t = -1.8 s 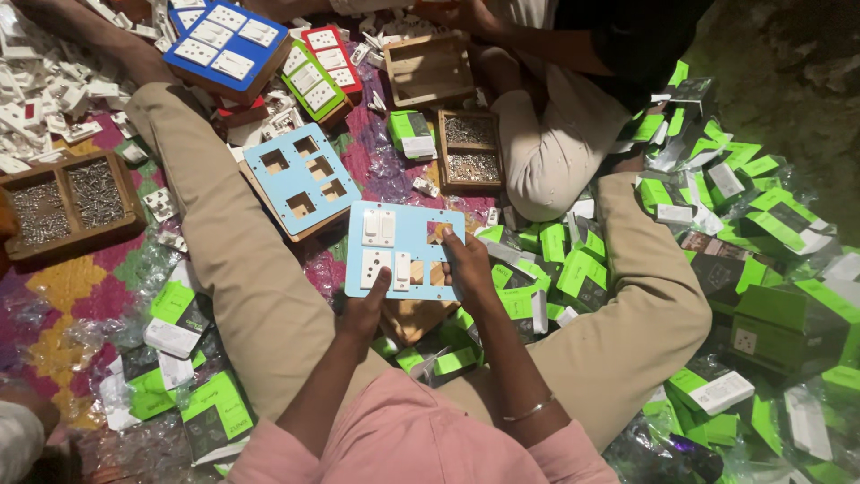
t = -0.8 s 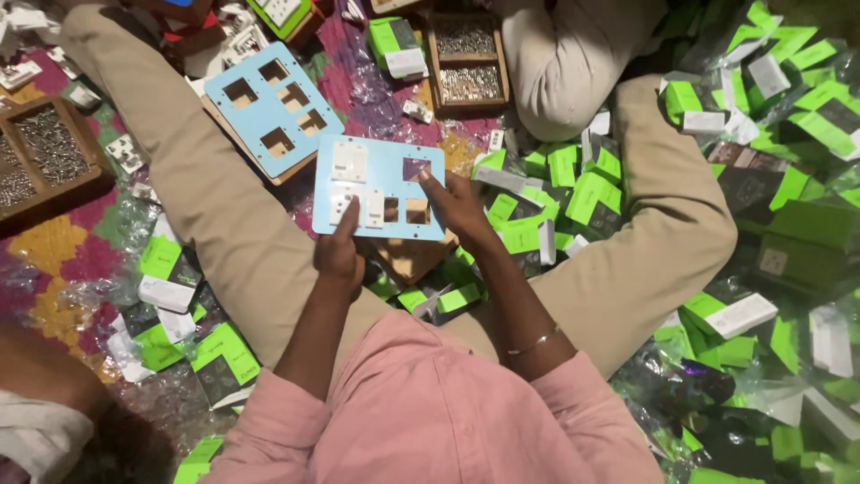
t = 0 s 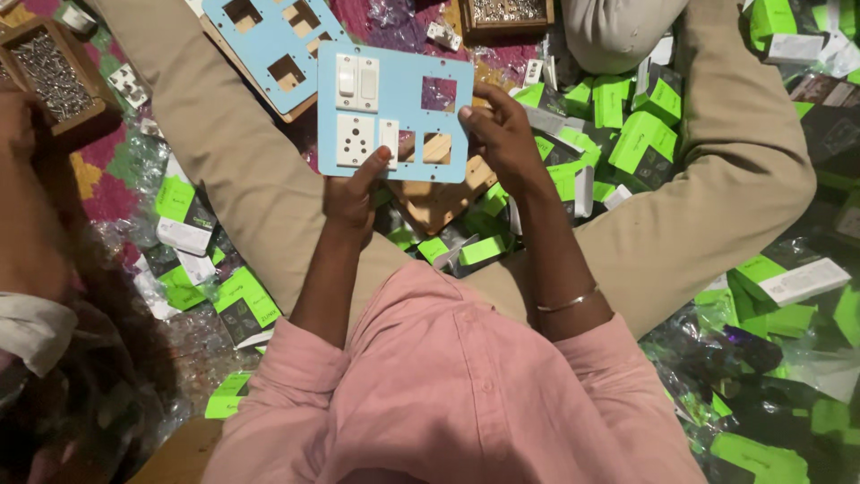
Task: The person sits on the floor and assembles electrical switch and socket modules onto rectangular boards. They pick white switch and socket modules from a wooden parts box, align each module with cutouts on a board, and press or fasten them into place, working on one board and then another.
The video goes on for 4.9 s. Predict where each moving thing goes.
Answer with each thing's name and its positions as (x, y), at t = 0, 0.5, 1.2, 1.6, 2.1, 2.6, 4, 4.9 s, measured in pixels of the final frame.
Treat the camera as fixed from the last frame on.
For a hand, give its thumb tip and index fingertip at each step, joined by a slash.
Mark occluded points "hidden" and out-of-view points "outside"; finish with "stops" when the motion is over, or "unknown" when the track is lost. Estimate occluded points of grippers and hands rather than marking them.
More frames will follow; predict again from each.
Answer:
light blue switchboard plate with white switches and socket: (395, 113) (402, 107) (405, 107) (400, 105) (392, 105) (351, 106) (351, 127) (359, 120)
left hand: (384, 154)/(371, 127) (399, 160)/(388, 136) (394, 166)/(394, 136) (387, 140)/(368, 120) (358, 132)/(347, 114) (312, 126)/(334, 115) (280, 127)/(314, 111) (294, 122)/(324, 107)
right hand: (465, 111)/(459, 90) (474, 105)/(471, 74) (473, 108)/(470, 81) (471, 106)/(469, 72) (462, 109)/(456, 81) (465, 108)/(458, 96) (439, 206)/(445, 195) (435, 195)/(444, 184)

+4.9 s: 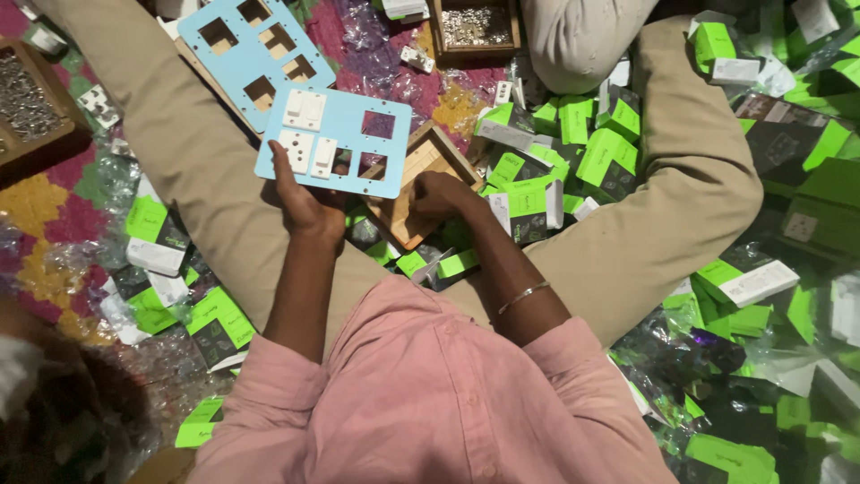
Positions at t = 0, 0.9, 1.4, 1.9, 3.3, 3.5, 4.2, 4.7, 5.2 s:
light blue switchboard plate with white switches and socket: (335, 140) (350, 134) (353, 126) (349, 133) (365, 127) (373, 122) (389, 123) (374, 130) (361, 135)
left hand: (270, 142)/(300, 128) (295, 137)/(313, 121) (304, 132)/(324, 118) (295, 135)/(319, 123) (326, 121)/(341, 112) (350, 125)/(359, 113) (378, 148)/(374, 130) (361, 153)/(354, 136) (346, 154)/(341, 139)
right hand: (412, 212)/(421, 201) (414, 199)/(424, 190) (416, 195)/(429, 190) (414, 194)/(425, 191) (421, 180)/(428, 182) (430, 167)/(428, 160) (435, 163)/(445, 121) (427, 170)/(435, 130) (413, 176)/(421, 147)

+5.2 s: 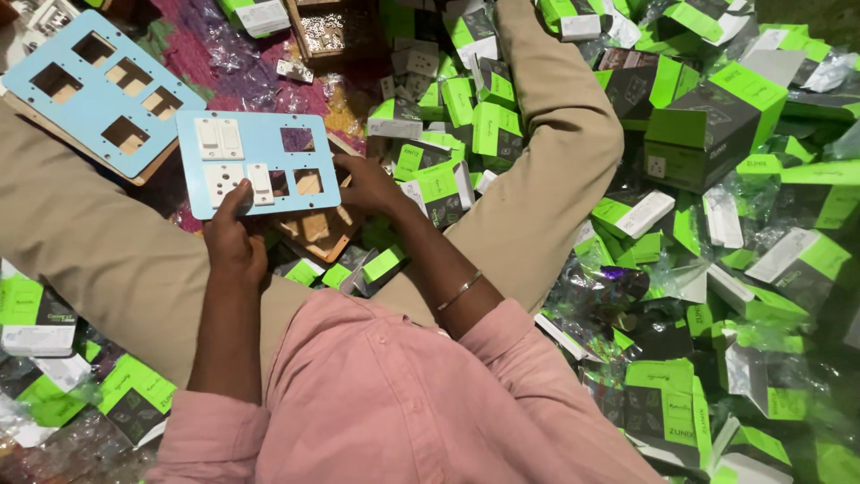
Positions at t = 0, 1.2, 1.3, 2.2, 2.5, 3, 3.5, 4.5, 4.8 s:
light blue switchboard plate with white switches and socket: (258, 164) (210, 183) (200, 192) (141, 223) (150, 215) (170, 209) (222, 188) (287, 172) (298, 179)
white rocker switch module: hidden hidden hidden (416, 116) (416, 116) (412, 115) (410, 106) (365, 146) (340, 200)
left hand: (244, 186)/(237, 172) (174, 207)/(182, 195) (171, 222)/(184, 208) (133, 273)/(152, 246) (137, 268)/(153, 244) (153, 258)/(169, 238) (199, 224)/(206, 207) (251, 203)/(268, 184) (258, 206)/(288, 189)
right hand: (325, 194)/(327, 164) (334, 172)/(337, 160) (334, 153)/(335, 140) (414, 164)/(415, 148) (424, 188)/(432, 182) (411, 125)/(413, 102) (433, 103)/(403, 90) (377, 165)/(359, 127) (357, 203)/(341, 183)

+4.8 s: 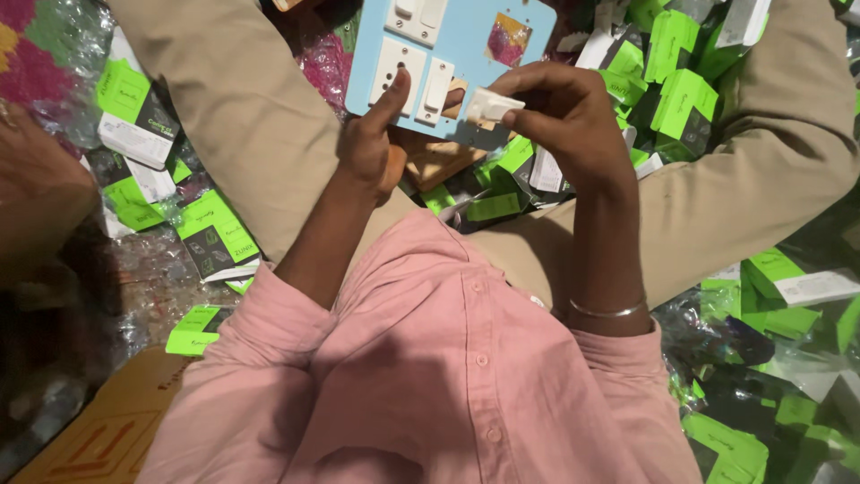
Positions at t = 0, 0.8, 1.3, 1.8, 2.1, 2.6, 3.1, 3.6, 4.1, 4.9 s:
light blue switchboard plate with white switches and socket: (450, 60) (462, 94) (459, 73) (459, 69) (478, 52) (494, 16) (525, 27) (538, 32) (530, 69) outside
white rocker switch module: (493, 108) (468, 128) (462, 120) (465, 115) (474, 83) (498, 51) (526, 58) (535, 60) (529, 94) hidden
left hand: (399, 75)/(431, 67) (437, 112)/(439, 96) (434, 108)/(433, 85) (450, 119)/(455, 103) (458, 91)/(467, 77) (475, 54)/(495, 33) (515, 60)/(518, 51) (525, 68)/(529, 59) (506, 110)/(514, 92) outside
right hand: (507, 118)/(501, 87) (487, 119)/(482, 103) (456, 151)/(473, 99) (463, 141)/(477, 83) (506, 77)/(541, 35) outside outside outside (612, 43)/(614, 32) outside

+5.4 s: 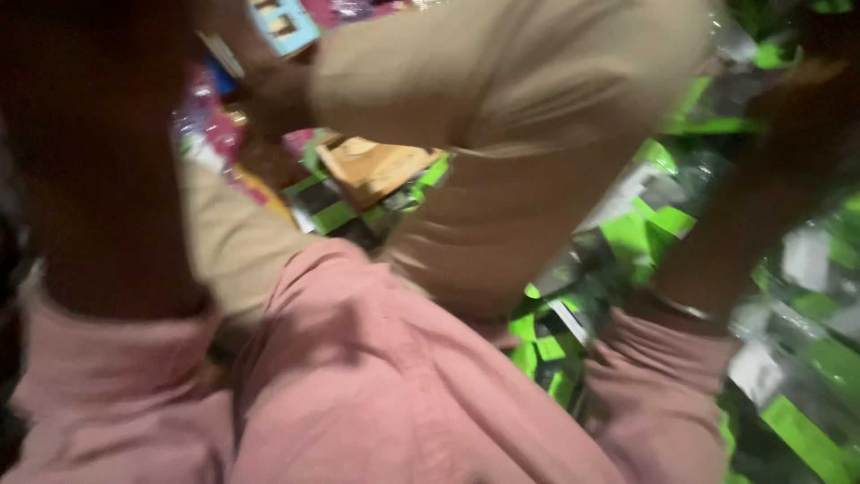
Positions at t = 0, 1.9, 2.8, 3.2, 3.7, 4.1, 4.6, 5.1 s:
light blue switchboard plate with white switches and socket: hidden hidden hidden (323, 233) (313, 275) (328, 279) (351, 258) (378, 224)
white rocker switch module: hidden hidden hidden (390, 246) (366, 281) (381, 283) (396, 268) (424, 244)

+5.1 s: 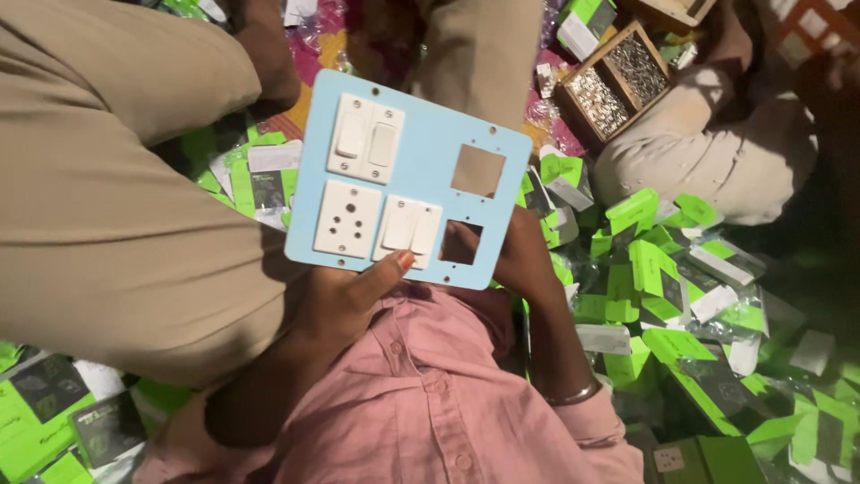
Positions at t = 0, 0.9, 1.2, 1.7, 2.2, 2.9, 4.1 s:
light blue switchboard plate with white switches and socket: (408, 180) (311, 173) (305, 172) (321, 171) (332, 167) (324, 159) (284, 140)
white rocker switch module: (423, 234) (341, 223) (342, 227) (342, 224) (349, 223) (343, 216) (293, 196)
small green and black carton with white flap: hidden (496, 221) (496, 221) (496, 221) (516, 208) (525, 213) (525, 213)
large green and black Zunix carton: hidden (529, 328) (529, 328) (553, 429) (591, 365) stops
left hand: (399, 260)/(406, 242) (332, 250)/(315, 198) (331, 254)/(332, 221) (330, 251)/(329, 212) (339, 248)/(347, 213) (330, 244)/(312, 186) (282, 238)/(253, 185)
right hand: (456, 232)/(459, 212) (506, 190)/(507, 181) (504, 175)/(526, 145) (507, 310)/(516, 294) (511, 235)/(522, 197) (535, 268)/(547, 255) (647, 356)/(682, 190)

